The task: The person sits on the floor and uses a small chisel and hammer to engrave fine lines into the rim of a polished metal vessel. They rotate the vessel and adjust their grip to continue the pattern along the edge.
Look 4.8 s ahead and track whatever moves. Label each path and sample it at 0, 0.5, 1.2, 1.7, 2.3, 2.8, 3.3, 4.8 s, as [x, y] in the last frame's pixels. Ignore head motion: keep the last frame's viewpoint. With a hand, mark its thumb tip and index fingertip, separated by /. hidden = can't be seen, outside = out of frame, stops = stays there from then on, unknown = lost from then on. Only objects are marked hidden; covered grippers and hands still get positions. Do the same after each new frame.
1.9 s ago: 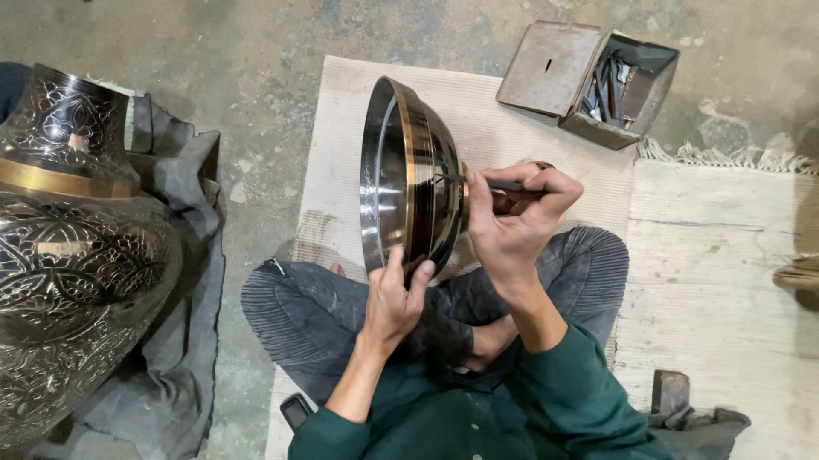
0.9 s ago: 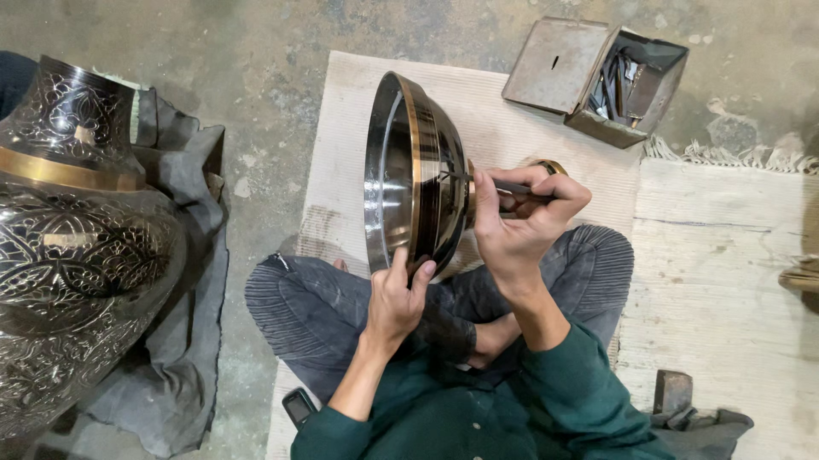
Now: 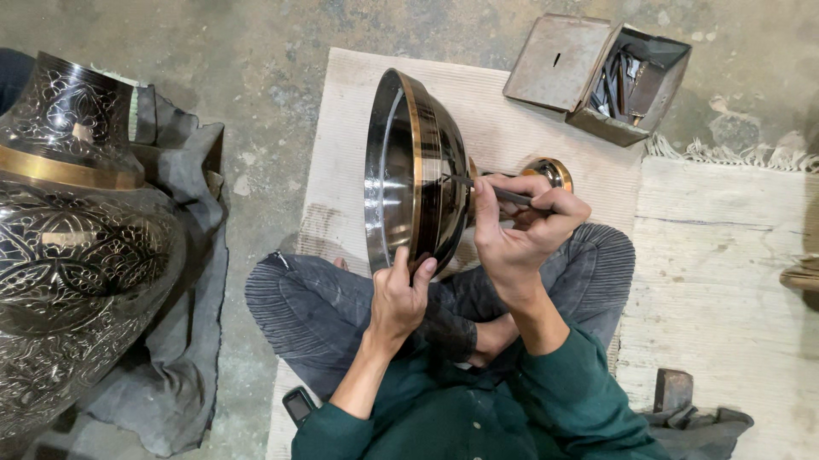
thin dark steel engraving chisel: [505, 195] [506, 194] [504, 204] [506, 198] [501, 213] [502, 210] [502, 207] [502, 202]
right hand: [481, 185]/[535, 197] [484, 184]/[540, 199] [480, 194]/[534, 212] [482, 188]/[538, 200] [475, 201]/[529, 217] [475, 199]/[532, 212] [475, 198]/[531, 210] [479, 192]/[535, 206]

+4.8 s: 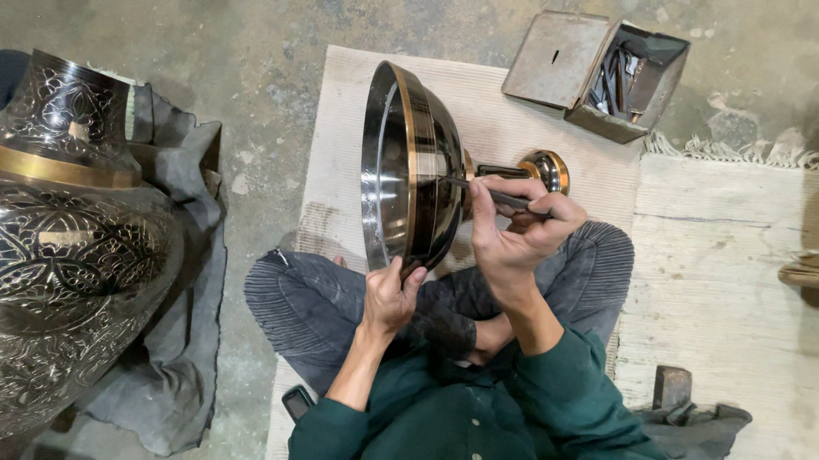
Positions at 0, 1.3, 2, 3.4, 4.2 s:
left hand: [423, 265]/[413, 264] [425, 253]/[419, 250] [425, 253]/[419, 248] [422, 256]/[417, 255] [422, 254]/[413, 253]

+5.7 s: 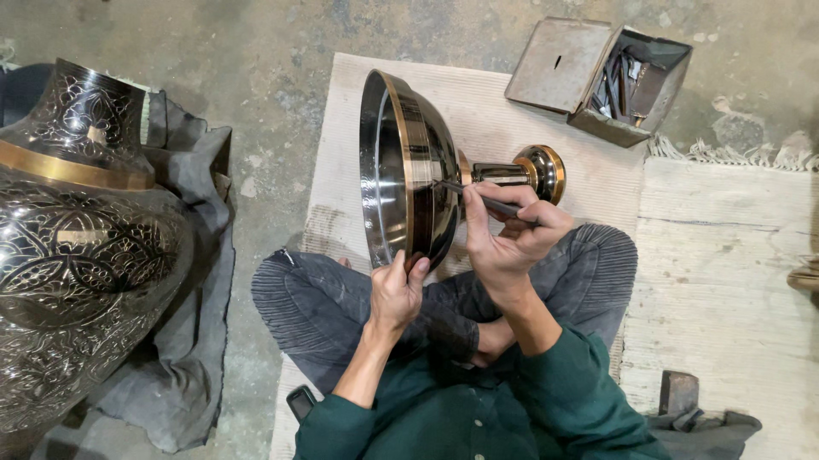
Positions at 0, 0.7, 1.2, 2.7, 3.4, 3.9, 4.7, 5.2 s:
thin dark steel engraving chisel: [493, 204] [490, 221] [487, 217] [485, 230] [484, 227] [482, 223] [488, 166] [485, 172]
left hand: [426, 256]/[420, 255] [425, 235]/[417, 235] [418, 256]/[409, 259] [418, 230]/[410, 238] [413, 234]/[408, 238] [410, 241]/[403, 227] [416, 257]/[408, 256] [414, 255]/[408, 254]
right hand: [469, 193]/[522, 207] [466, 211]/[518, 229] [462, 208]/[514, 226] [460, 220]/[511, 238] [458, 217]/[511, 234] [457, 211]/[507, 230] [462, 154]/[519, 159] [458, 163]/[512, 171]

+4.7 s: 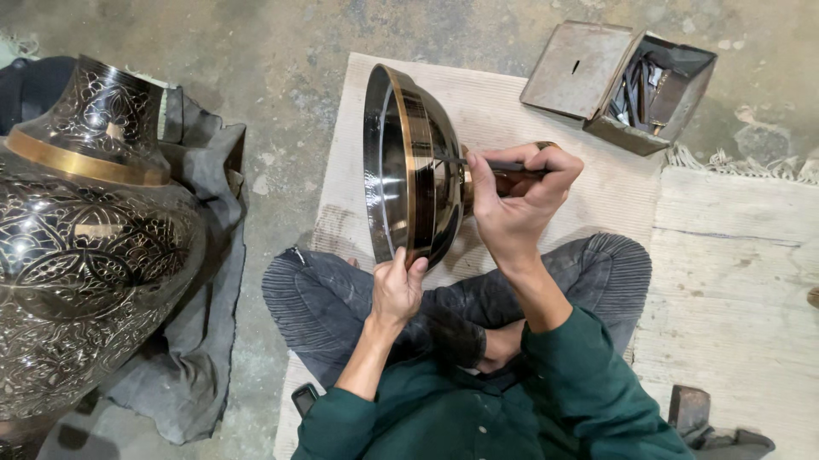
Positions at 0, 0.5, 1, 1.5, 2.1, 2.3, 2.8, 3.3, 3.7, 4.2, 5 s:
thin dark steel engraving chisel: [500, 167] [497, 174] [499, 157] [495, 173] [492, 186] [493, 184] [492, 192] [489, 192] [487, 191] [489, 195] [486, 197]
left hand: [426, 257]/[418, 255] [424, 254]/[418, 253] [427, 256]/[420, 258] [422, 249]/[419, 245] [424, 228]/[417, 232] [424, 248]/[413, 242] [426, 239]/[416, 233] [422, 244]/[414, 239] [417, 242]/[413, 243] [422, 226]/[413, 228] [419, 219]/[416, 231]
right hand: [475, 155]/[531, 161] [470, 164]/[524, 173] [472, 146]/[528, 149] [467, 165]/[521, 170] [464, 175]/[519, 183] [465, 173]/[521, 180] [465, 181]/[520, 192] [462, 181]/[516, 190] [459, 183]/[515, 192] stops

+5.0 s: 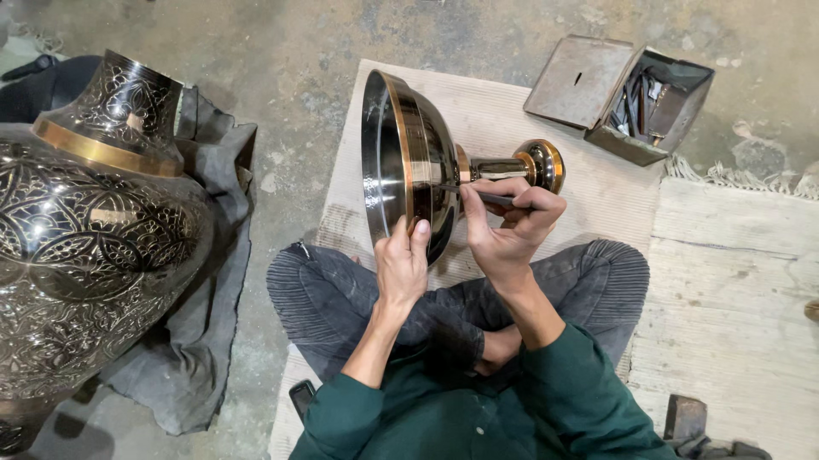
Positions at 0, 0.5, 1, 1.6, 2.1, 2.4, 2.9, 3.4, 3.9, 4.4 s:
left hand: [424, 220]/[421, 232] [424, 242]/[422, 243] [424, 225]/[422, 234] [423, 233]/[419, 236] [425, 245]/[421, 238] [424, 242]/[421, 240] [426, 224]/[424, 229] [423, 242]/[418, 239] [424, 230]/[418, 235] [421, 238]/[418, 236]

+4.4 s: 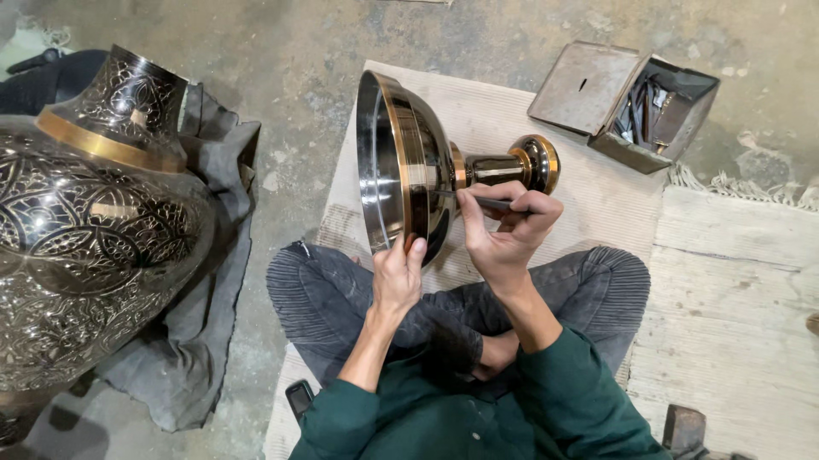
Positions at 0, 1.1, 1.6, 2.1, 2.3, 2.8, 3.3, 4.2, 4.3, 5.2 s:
left hand: [421, 239]/[419, 237] [420, 223]/[418, 230] [421, 243]/[412, 246] [418, 223]/[413, 232] [421, 226]/[413, 234] [425, 242]/[416, 238] [427, 242]/[415, 241] [429, 245]/[416, 237] [428, 246]/[413, 237] [424, 227]/[416, 223]

